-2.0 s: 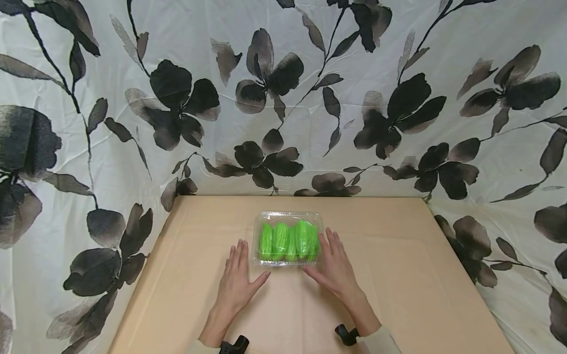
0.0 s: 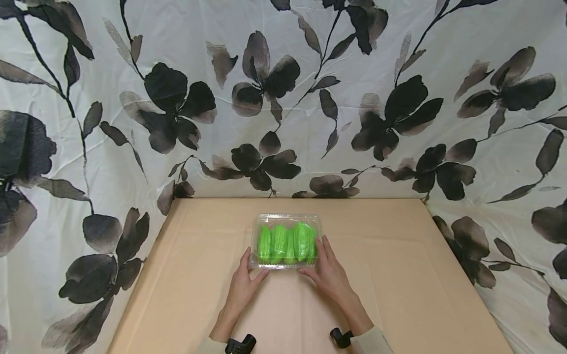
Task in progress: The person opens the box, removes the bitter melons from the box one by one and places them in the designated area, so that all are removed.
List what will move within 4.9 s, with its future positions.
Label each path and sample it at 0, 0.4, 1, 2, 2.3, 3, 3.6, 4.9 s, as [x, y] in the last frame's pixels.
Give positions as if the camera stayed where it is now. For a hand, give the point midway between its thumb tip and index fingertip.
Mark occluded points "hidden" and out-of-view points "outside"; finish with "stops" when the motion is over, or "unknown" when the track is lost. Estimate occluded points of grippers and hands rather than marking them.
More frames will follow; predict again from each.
clear plastic clamshell box: [286, 241] [286, 241] [286, 240] [287, 240] [287, 239] [288, 239] [288, 237] [287, 230]
right hand: [307, 256] [307, 255] [307, 255] [313, 252] [314, 251] [319, 246] [323, 227] [317, 210]

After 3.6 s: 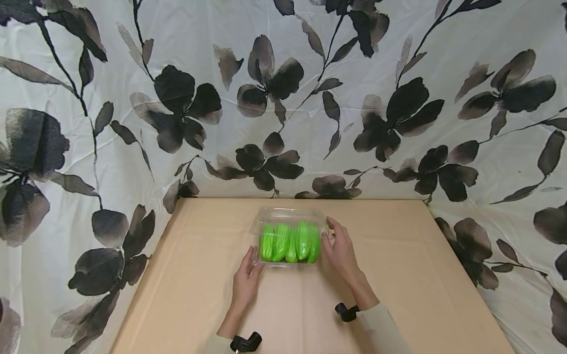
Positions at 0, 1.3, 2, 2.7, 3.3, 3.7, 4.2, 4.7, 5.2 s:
right hand: [325, 227] [319, 209] [313, 213] [312, 215] [311, 218] [312, 218] [313, 220] [309, 226] [305, 235]

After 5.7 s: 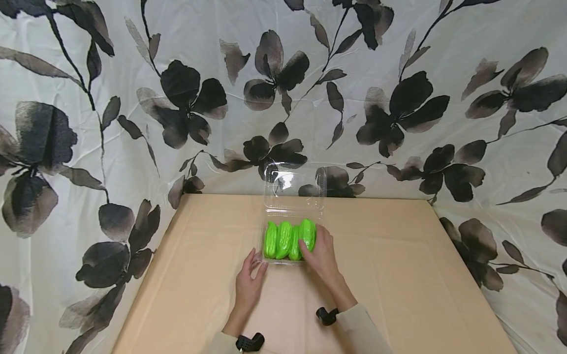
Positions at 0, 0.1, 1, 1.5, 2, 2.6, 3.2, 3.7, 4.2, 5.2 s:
green bitter melon: [307, 237] [307, 237] [306, 236] [307, 236] [310, 235] [317, 233] [333, 232] [340, 232] [340, 236] [339, 239]
right hand: [306, 235] [305, 236] [304, 236] [306, 236] [310, 236] [318, 234] [333, 233] [341, 234] [340, 239] [340, 242]

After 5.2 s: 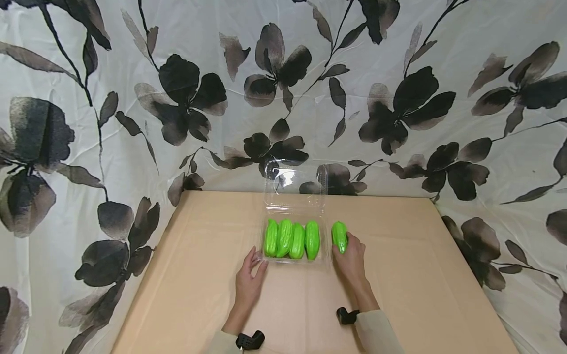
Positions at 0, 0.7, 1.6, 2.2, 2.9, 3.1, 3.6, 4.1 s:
right hand: [341, 241] [342, 237] [337, 230] [327, 231] [316, 232] [313, 232] [308, 235] [308, 237]

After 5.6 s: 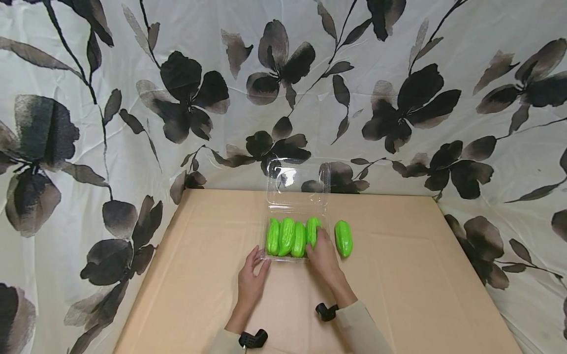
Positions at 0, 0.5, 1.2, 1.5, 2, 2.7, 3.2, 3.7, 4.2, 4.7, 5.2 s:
green bitter melon: [313, 234] [314, 232] [318, 230] [322, 231] [334, 232] [354, 232] [362, 232] [367, 233] [366, 235] stops
right hand: [314, 237] [316, 236] [319, 235] [323, 237] [336, 239] [356, 239] [363, 239] stops

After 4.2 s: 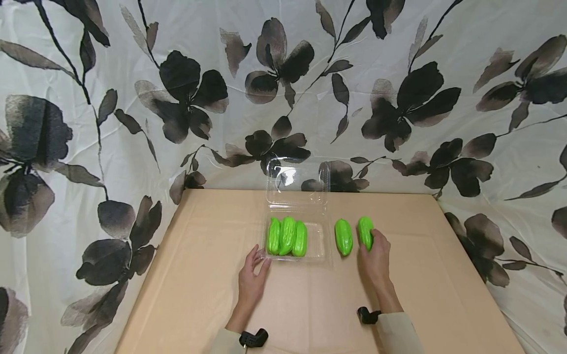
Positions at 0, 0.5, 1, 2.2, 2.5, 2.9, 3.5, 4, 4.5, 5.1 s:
right hand: [368, 239] [366, 241] [365, 240] [364, 233] [360, 231] [356, 229] [346, 228] [337, 229] [328, 229] [317, 232]

